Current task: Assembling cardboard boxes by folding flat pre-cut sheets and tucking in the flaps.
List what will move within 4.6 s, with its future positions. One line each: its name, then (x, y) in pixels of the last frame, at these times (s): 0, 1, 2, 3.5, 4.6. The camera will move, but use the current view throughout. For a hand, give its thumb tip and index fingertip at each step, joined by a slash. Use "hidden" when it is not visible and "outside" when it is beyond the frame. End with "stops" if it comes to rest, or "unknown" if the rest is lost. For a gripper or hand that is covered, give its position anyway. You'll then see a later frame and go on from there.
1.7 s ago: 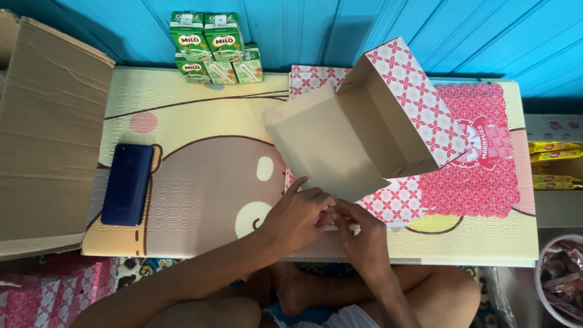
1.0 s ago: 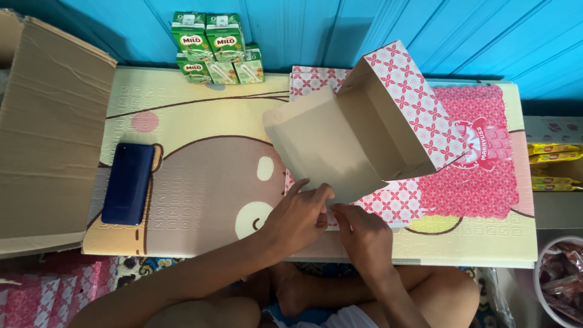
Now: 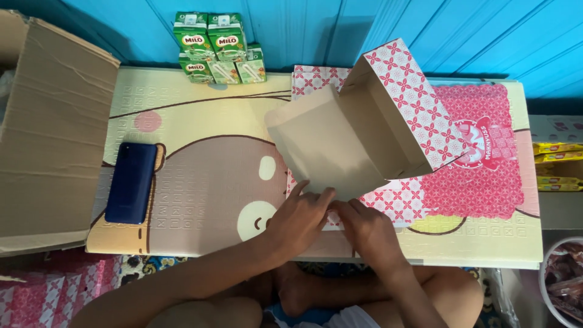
left hand: (320, 212)/(328, 195) (331, 214)/(334, 187) (331, 207)/(342, 185) (310, 210)/(321, 210) (333, 209)/(329, 208)
right hand: (343, 220)/(335, 208) (345, 218)/(347, 198) (357, 217)/(360, 191) (347, 223)/(352, 193) (347, 225)/(350, 193)

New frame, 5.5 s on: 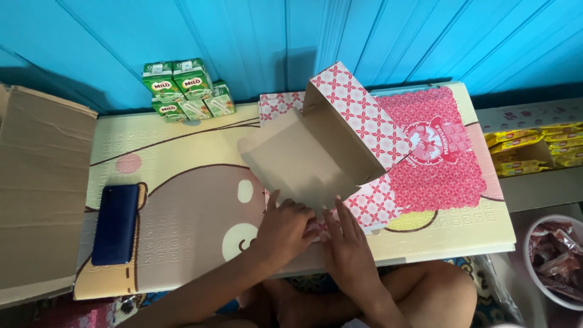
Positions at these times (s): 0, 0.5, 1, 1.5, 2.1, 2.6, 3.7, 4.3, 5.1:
pink-and-white patterned cardboard box: (324, 146) (332, 146) (330, 148) (342, 185) (303, 180) (292, 158) (281, 158) stops
left hand: (317, 229)/(308, 224) (264, 148)/(263, 137) (249, 157)/(248, 159) (280, 241)/(270, 243) (319, 295)/(333, 262) (332, 233)/(339, 208) (324, 224)/(328, 209) (326, 214)/(326, 212) (330, 209)/(336, 197)
right hand: (324, 242)/(325, 211) (314, 242)/(320, 215) (309, 238)/(310, 223) (383, 243)/(387, 234) (380, 160)/(372, 147) (350, 117)/(345, 102) (349, 217)/(348, 208) (346, 226)/(353, 212) (338, 218)/(333, 220)

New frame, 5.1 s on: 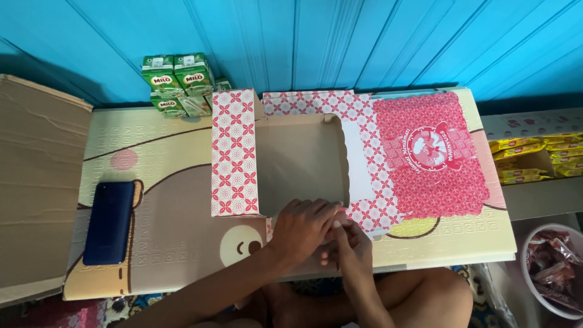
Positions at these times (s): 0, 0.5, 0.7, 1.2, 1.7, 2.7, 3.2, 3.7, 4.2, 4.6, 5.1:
left hand: (330, 216)/(337, 204) (331, 214)/(332, 211) (330, 215)/(330, 212) (330, 215)/(336, 210) (328, 219)/(336, 211) (328, 228)/(335, 211) (329, 223)/(333, 215) (326, 222)/(334, 211) (331, 227)/(333, 214) (326, 221)/(328, 216) (328, 218)/(326, 214)
right hand: (337, 225)/(331, 226) (339, 220)/(330, 225) (341, 220)/(331, 224) (341, 218)/(333, 221) (342, 218)/(333, 217) (341, 218)/(333, 216) (340, 219)/(332, 219) (338, 219)/(330, 220) (345, 218)/(332, 226) (345, 228)/(347, 209) (343, 222)/(338, 209)

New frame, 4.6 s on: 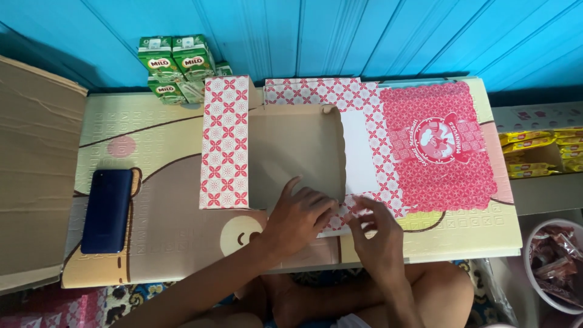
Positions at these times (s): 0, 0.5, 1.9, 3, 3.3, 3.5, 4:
left hand: (329, 213)/(331, 209) (331, 210)/(329, 207) (327, 214)/(327, 206) (321, 215)/(323, 208) (319, 215)/(323, 208) (317, 216)/(324, 208) (337, 233)/(338, 213)
right hand: (348, 221)/(351, 202) (346, 215)/(341, 202) (344, 214)/(342, 206) (348, 219)/(339, 208) (344, 217)/(337, 209) (343, 216)/(336, 212) (341, 228)/(336, 203)

